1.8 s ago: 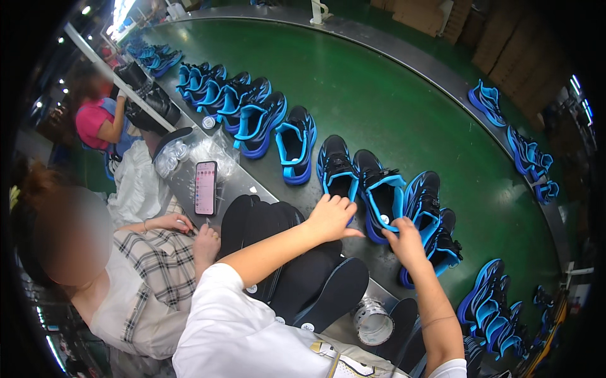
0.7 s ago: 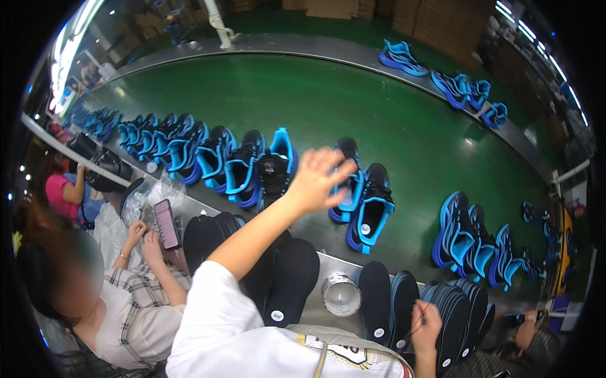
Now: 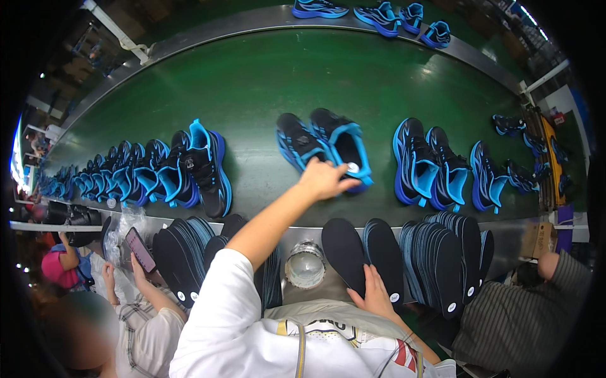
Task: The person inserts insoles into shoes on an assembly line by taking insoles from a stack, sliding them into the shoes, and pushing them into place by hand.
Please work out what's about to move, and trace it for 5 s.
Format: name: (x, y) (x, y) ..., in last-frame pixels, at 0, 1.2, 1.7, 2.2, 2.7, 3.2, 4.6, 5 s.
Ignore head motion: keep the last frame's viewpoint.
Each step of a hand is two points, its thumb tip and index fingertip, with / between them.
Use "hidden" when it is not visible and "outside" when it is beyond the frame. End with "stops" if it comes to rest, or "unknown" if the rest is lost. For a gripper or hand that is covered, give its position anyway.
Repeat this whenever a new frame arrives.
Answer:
black and blue sneaker: (301, 145) (320, 165) (322, 166) (325, 170) (324, 172) (325, 170) (322, 160) (322, 160)
black and blue sneaker: (342, 146) (358, 149) (358, 149) (358, 149) (358, 149) (358, 149) (360, 157) (357, 160)
black insole with size sticker: (345, 253) (334, 167) (333, 172) (339, 176) (334, 178) (340, 188) (329, 168) (329, 168)
left hand: (354, 186)/(343, 169) (323, 138)/(322, 145) (320, 140)/(321, 148) (323, 144)/(325, 152) (316, 146)/(310, 134) (330, 173)/(328, 158) (353, 121)/(354, 107) (353, 131)/(354, 124)
right hand: (350, 293)/(367, 268) (336, 182)/(339, 179) (337, 190)/(341, 189) (339, 196)/(343, 192) (342, 202)/(344, 200) (362, 228)/(362, 217) (419, 272)/(419, 256) (379, 290)/(389, 263)

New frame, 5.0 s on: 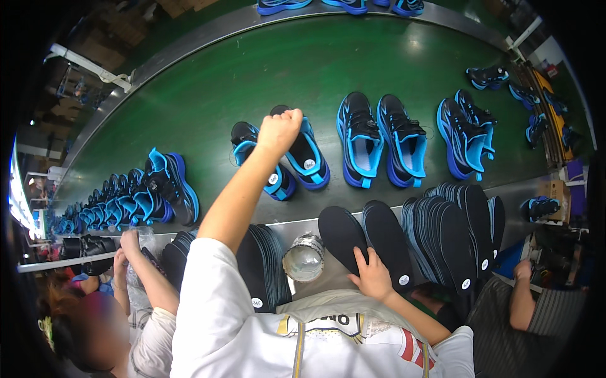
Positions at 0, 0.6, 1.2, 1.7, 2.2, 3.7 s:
black and blue sneaker: (302, 149) (288, 143) stops
black and blue sneaker: (360, 140) (362, 140) (357, 148) (356, 152) (356, 150) (359, 148)
black insole with size sticker: hidden (460, 246) (468, 236) (396, 170) (369, 155) (372, 162)
left hand: (290, 122)/(290, 115) (375, 144)/(377, 119) (355, 115)/(344, 130) (355, 120)/(350, 136) (360, 124)/(350, 135) (364, 139)/(357, 124)
right hand: (350, 277)/(356, 249) (362, 277)/(367, 254) (466, 276)/(483, 266) (416, 194)/(419, 191) (367, 171)/(376, 166) (374, 190)/(382, 188)

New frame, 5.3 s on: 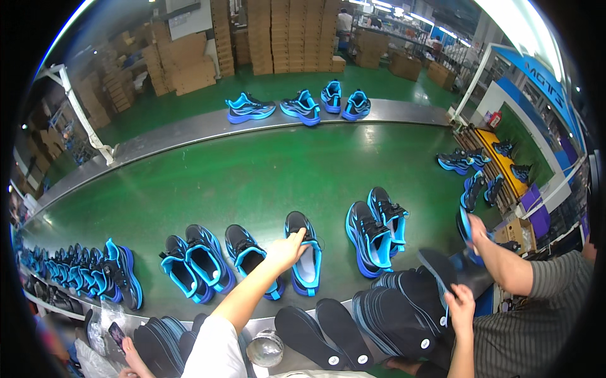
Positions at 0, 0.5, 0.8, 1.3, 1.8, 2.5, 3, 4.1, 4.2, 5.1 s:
black insole with size sticker: (439, 271) (318, 261) (314, 261) (315, 261) (316, 264) hidden hidden (324, 268) (315, 262) (307, 255)
left hand: (307, 248)/(303, 229) (308, 235)/(303, 240) (308, 239)/(303, 239) (306, 239)/(303, 245) (306, 243)/(301, 244) (314, 245)/(305, 238) (317, 248)/(310, 236) (312, 264)/(311, 257) (298, 250)/(295, 246) (353, 239)/(358, 240)
right hand: (446, 296)/(453, 287) (322, 272)/(327, 272) (318, 276)/(324, 271) (318, 270)/(320, 269) (316, 273)/(322, 270) (307, 270)/(306, 264) (294, 261)/(296, 258) (341, 296)/(344, 292) (334, 285)/(336, 280) (435, 329)/(446, 316)

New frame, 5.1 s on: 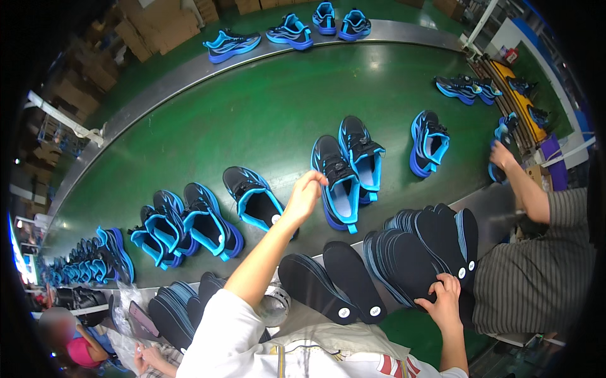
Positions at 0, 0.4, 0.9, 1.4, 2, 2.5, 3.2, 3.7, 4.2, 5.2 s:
black and blue sneaker: (335, 182) (334, 182) (313, 189) (316, 186) (320, 187) (321, 189) (316, 194) (307, 191) stops
black and blue sneaker: (362, 157) (362, 157) (362, 157) (362, 157) (362, 157) (362, 157) (362, 157) (362, 157) (361, 160) (366, 170)
black insole with size sticker: (437, 246) (432, 219) (332, 196) (332, 193) (332, 191) (334, 192) (331, 208) (320, 200) stops
black insole with size sticker: hidden hidden hidden hidden hidden hidden hidden (481, 223) (487, 223) (380, 175)
left hand: (316, 185)/(324, 186) (341, 172)/(334, 155) (307, 162)/(298, 176) (317, 165)/(309, 172) (312, 167)/(307, 183) (311, 167)/(296, 161) (315, 197)/(310, 196) (283, 170)/(279, 184) (364, 155)/(355, 135) (368, 153)/(356, 167)
right hand: (422, 302)/(435, 289) (445, 255)/(450, 234) (349, 210)/(351, 207) (341, 223)/(345, 204) (333, 207)/(336, 206) (339, 210)/(338, 207) (351, 243)/(349, 233) (439, 230)/(446, 202) (468, 258)/(479, 244) (380, 191)/(385, 184)

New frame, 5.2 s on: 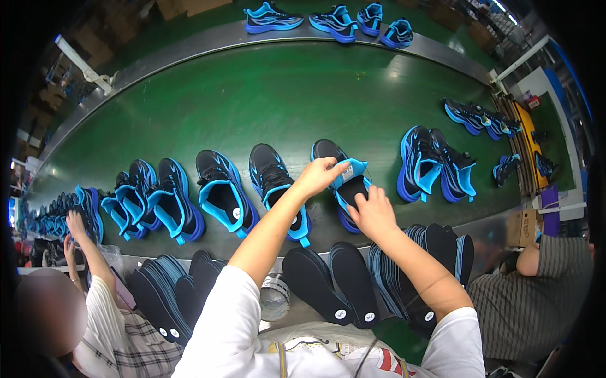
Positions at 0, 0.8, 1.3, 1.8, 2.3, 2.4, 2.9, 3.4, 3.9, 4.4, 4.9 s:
black insole with size sticker: (354, 192) (348, 190) (350, 195) hidden hidden hidden (355, 200) (362, 206) (351, 195) (360, 198) (360, 198)
clear glass jar: (273, 298) (273, 298) (273, 298) (273, 298) (273, 298) (273, 298) (273, 298) (273, 298) (273, 298) (299, 284) (319, 278)
left hand: (349, 165)/(333, 176) (340, 166)/(332, 179) (345, 169)/(337, 182) (354, 175)/(343, 174) (353, 182)/(342, 173) (345, 171)/(336, 177) (347, 178)/(343, 169) (352, 200)/(347, 194) (339, 174)/(331, 181) (319, 304)/(323, 294) (343, 286)/(345, 275)
right hand: (353, 207)/(361, 200) (346, 206)/(349, 203) (357, 214)/(355, 211) (332, 193)/(330, 183) (342, 202)/(338, 194) (358, 207)/(351, 196) (362, 222)/(373, 220) (376, 240)/(380, 236) (353, 226)/(354, 213) (442, 374)/(437, 377) (388, 301)/(391, 288)

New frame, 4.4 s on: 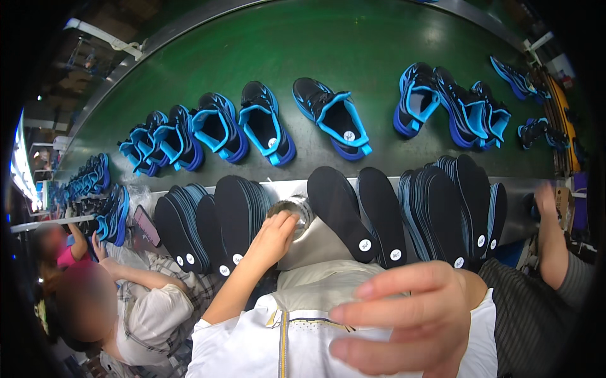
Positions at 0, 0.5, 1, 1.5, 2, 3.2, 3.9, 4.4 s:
black and blue sneaker: (417, 99) (417, 99) (417, 99) (417, 99) (417, 99) (417, 99) (417, 105) (418, 114)
black insole with size sticker: hidden hidden hidden hidden hidden hidden (498, 186) (442, 120)
clear glass jar: (290, 215) (309, 218) (307, 218) (313, 216) (313, 216) (349, 230) (383, 214) (383, 214)
left hand: (292, 229)/(297, 219) (317, 212)/(317, 198) (313, 231)/(319, 213) (281, 187)/(279, 179) (284, 195)/(285, 187) (351, 234)/(333, 216) (433, 76)/(421, 81) (424, 85)/(412, 95)
right hand: (357, 335)/(341, 335) (360, 235)/(362, 217) (367, 248)/(356, 227) (363, 215)/(359, 201) (336, 184)/(330, 168) (440, 230)/(446, 214) (508, 224)/(520, 204) (457, 138)/(458, 139)

